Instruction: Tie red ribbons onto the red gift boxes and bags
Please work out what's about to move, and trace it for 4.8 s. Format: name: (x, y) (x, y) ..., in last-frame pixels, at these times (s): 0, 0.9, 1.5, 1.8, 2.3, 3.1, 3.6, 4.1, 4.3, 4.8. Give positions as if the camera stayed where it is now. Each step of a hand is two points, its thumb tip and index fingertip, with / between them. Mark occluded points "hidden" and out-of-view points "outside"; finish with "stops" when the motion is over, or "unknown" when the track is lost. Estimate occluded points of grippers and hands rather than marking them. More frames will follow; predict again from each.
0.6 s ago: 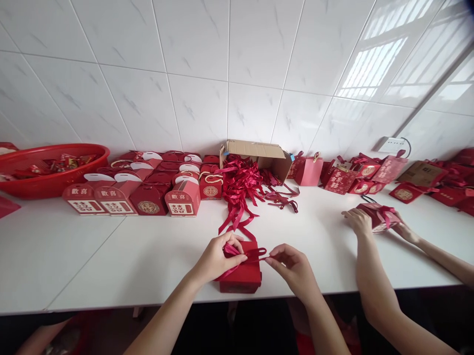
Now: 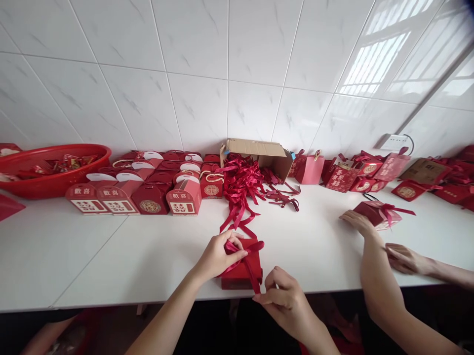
red satin ribbon: (245, 254) (238, 249) (237, 247) (236, 245) (235, 249) (237, 250) (239, 258) stops
left hand: (247, 251)/(240, 251) (244, 251)/(239, 247) (247, 250)/(242, 249) (247, 248)/(239, 247) (245, 253)/(242, 249) (246, 248)/(236, 244) (245, 253)/(238, 246) (246, 254)/(239, 249) (245, 254)/(238, 248) (238, 243)/(231, 250)
right hand: (259, 293)/(259, 305) (228, 274)/(222, 271) (228, 272)/(224, 273) (224, 275)/(221, 268) (227, 276)/(223, 280) (232, 283)/(227, 285) (256, 260)/(256, 246) (262, 246)/(262, 253) (262, 246)/(263, 253) (249, 254)/(247, 242)

